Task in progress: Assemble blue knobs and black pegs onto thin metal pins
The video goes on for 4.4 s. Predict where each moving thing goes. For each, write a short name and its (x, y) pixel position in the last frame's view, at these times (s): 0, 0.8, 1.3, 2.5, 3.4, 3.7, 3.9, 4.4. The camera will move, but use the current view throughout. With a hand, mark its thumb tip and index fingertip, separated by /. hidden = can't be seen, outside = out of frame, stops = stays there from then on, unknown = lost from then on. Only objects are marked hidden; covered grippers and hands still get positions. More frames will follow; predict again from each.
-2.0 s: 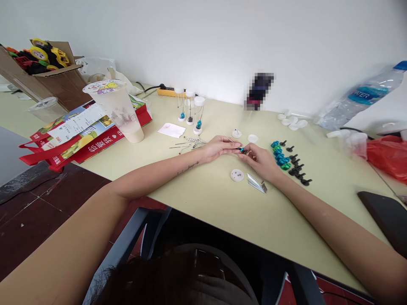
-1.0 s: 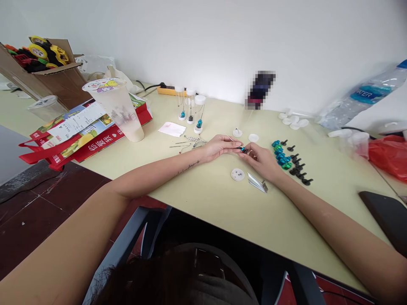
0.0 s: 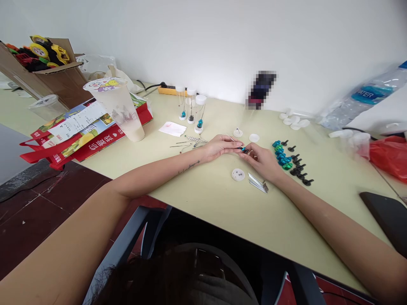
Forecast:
right hand: (241, 154)/(244, 155) (244, 150)/(245, 156) (248, 148)/(245, 148) stops

